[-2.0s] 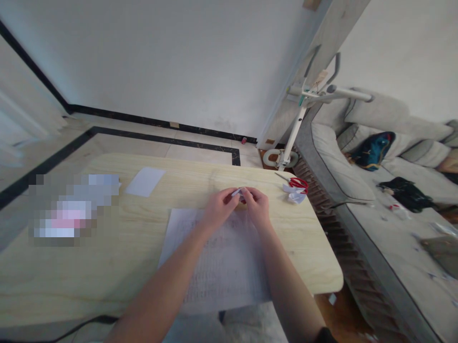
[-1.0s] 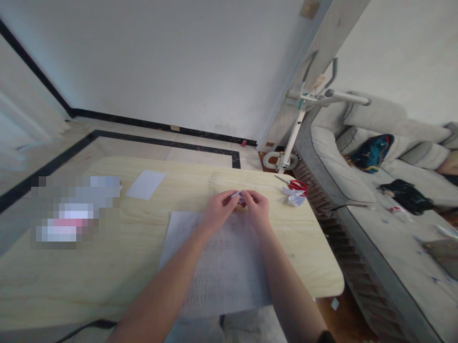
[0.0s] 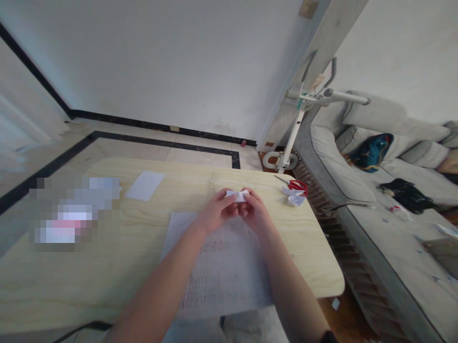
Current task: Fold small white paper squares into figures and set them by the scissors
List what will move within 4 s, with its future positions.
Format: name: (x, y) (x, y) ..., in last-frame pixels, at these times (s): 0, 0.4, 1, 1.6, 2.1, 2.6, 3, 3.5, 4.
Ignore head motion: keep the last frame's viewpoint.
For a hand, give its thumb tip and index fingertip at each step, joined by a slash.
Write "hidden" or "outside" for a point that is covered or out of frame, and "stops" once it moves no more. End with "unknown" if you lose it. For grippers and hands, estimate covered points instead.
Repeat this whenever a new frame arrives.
small folded white paper figure: (238, 196) (235, 196) (233, 194) (233, 193) (233, 192) (233, 193) (232, 192) (251, 197) (313, 209)
left hand: (237, 195)/(236, 198) (234, 191)/(234, 196) (234, 191)/(234, 197) (235, 193)/(236, 195) (234, 192)/(235, 196) (234, 191)/(235, 196) (234, 191)/(233, 195) (234, 193)/(240, 201) (236, 196)/(236, 211)
right hand: (245, 194)/(242, 193) (240, 196)/(241, 198) (233, 199)/(232, 192) (235, 198)/(233, 192) (235, 197)/(233, 191) (235, 198)/(233, 191) (235, 196)/(231, 192) (254, 199)/(253, 196) (312, 214)/(315, 210)

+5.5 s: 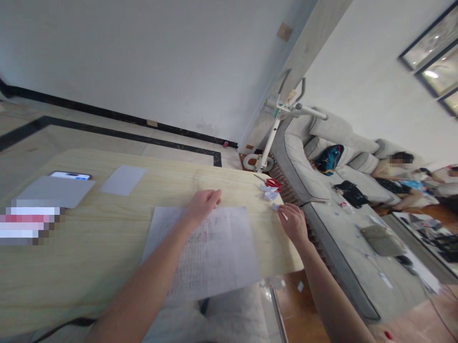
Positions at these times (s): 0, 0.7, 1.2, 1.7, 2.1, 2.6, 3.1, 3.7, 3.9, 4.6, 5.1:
white paper square: (123, 180) (123, 180) (123, 180) (123, 180) (121, 180) (122, 179) (120, 180) (118, 180) (117, 179) (116, 180) (113, 178)
left hand: (220, 191)/(219, 205) (217, 189)/(217, 205) (213, 185)/(216, 201) (197, 177)/(199, 184) stops
right hand: (280, 212)/(277, 210) (281, 211)/(280, 206) (229, 180)/(229, 172) (120, 181)/(129, 162) (119, 189)/(128, 173) (120, 187)/(128, 173) (122, 185)/(128, 174) (116, 190)/(127, 172) (115, 187)/(127, 174) (122, 185)/(118, 171) (116, 183)/(122, 174)

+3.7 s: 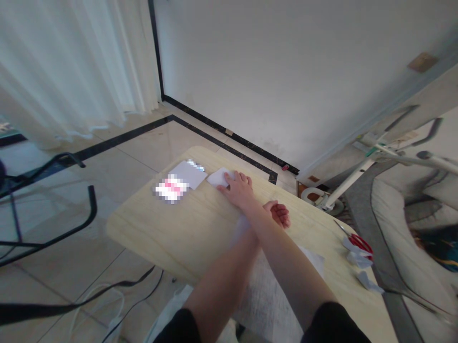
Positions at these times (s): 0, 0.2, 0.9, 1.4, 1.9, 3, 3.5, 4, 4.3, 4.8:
white paper square: (219, 178) (219, 177) (220, 178) (219, 177) (218, 178) (275, 170) (289, 207) (295, 208) (302, 214) (310, 206)
right hand: (218, 186)/(225, 174) (219, 184)/(224, 176) (223, 184)/(223, 172) (222, 182)/(224, 175) (220, 181)/(224, 180) (292, 171)/(279, 174) (298, 210)/(290, 213) (311, 216)/(303, 209) (314, 216)/(309, 221) (320, 216)/(315, 222)

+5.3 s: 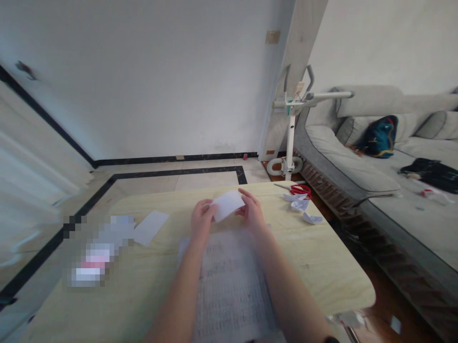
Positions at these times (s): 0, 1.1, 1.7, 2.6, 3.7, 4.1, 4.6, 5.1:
right hand: (241, 196)/(238, 191) (243, 195)/(239, 195) (241, 197)/(238, 200) (236, 200)/(237, 202) (240, 197)/(239, 198) (242, 197)/(242, 200) (236, 200)/(237, 201) (236, 200)/(238, 203)

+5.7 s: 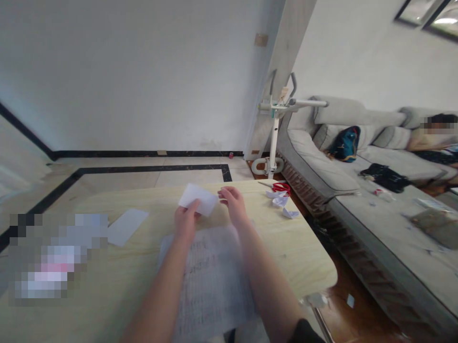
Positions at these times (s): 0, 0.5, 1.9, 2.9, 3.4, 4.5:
white paper square: (198, 199) (201, 201) (203, 204) (211, 208) stops
red-handled scissors: (279, 187) (278, 186) (262, 180) (227, 209) stops
left hand: (199, 200)/(198, 197) (203, 202)/(200, 200) (201, 201)/(202, 204) (207, 204)/(210, 204) (209, 204)/(212, 207) (211, 206)/(213, 210)
right hand: (222, 190)/(222, 191) (283, 179)/(280, 178) (255, 180)/(258, 177) (224, 211)/(225, 208) (224, 210)/(223, 210) (223, 209)/(222, 214)

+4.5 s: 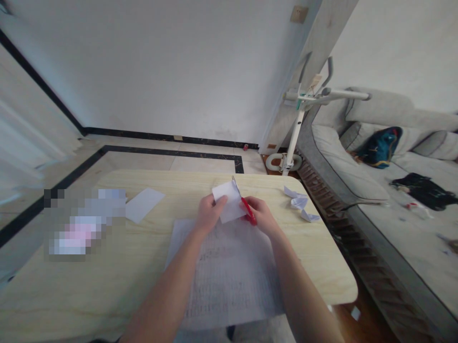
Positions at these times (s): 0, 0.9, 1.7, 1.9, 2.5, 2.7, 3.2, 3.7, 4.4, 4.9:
white paper square: (229, 201) (228, 200) (228, 200) (228, 200) (224, 197) (214, 190) (227, 200) (232, 205) (235, 208) (238, 213)
red-handled scissors: (245, 204) (245, 204) (244, 204) (245, 204) (248, 200) (254, 196) (264, 197) (255, 200) (260, 199) (264, 197)
left hand: (227, 197)/(228, 201) (227, 195)/(228, 199) (227, 196)/(227, 199) (227, 196)/(227, 199) (222, 193)/(222, 195) (213, 188)/(212, 189) (226, 196)/(226, 198) (233, 200)/(232, 203) (234, 201)/(228, 211) (237, 205)/(233, 212)
right hand: (240, 203)/(238, 208) (239, 202)/(238, 206) (238, 202)/(237, 207) (238, 202)/(238, 207) (242, 198)/(243, 202) (248, 195)/(248, 193) (252, 194)/(255, 203) (244, 202)/(247, 204) (250, 198)/(251, 205) (255, 196)/(256, 201)

